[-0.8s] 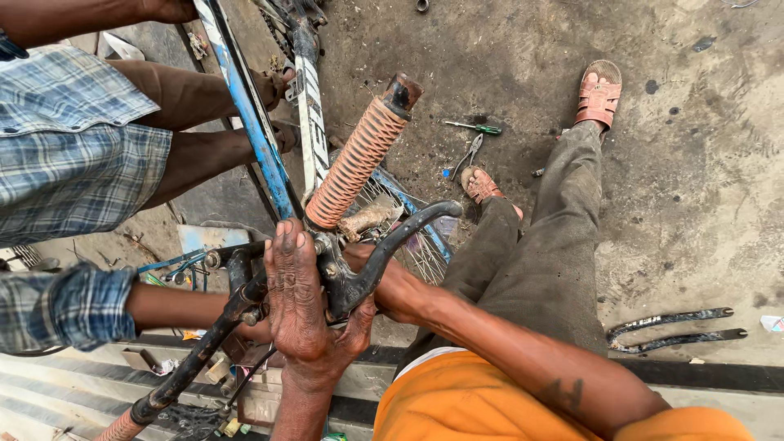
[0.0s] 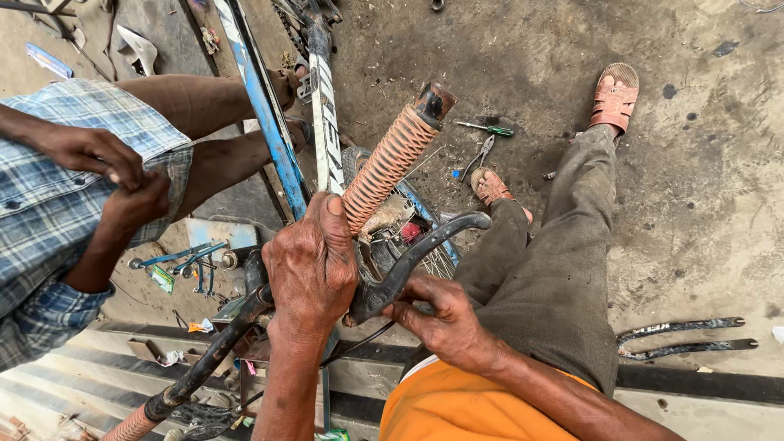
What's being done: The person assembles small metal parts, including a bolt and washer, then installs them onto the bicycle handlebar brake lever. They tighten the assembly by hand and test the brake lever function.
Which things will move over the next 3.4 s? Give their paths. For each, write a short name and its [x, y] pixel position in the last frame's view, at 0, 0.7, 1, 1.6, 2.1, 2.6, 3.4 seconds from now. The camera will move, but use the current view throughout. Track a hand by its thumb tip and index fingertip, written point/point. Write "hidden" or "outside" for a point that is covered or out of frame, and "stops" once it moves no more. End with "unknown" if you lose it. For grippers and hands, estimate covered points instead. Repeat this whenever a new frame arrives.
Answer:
black brake cable: [365, 339] [368, 319] [365, 316] [379, 325] [371, 329] [356, 366] [383, 326]
left hand: [333, 197]/[341, 215] [325, 204]/[336, 219] [321, 199]/[330, 205] [324, 199]/[334, 214] [326, 197]/[330, 205] [317, 199]/[327, 209] [312, 204]/[321, 212]
right hand: [386, 310]/[382, 297] [391, 132]/[374, 133] [312, 212]/[299, 222] [456, 235]/[438, 218] [300, 202]/[284, 201] [348, 307]/[342, 306] [336, 129]/[316, 131]

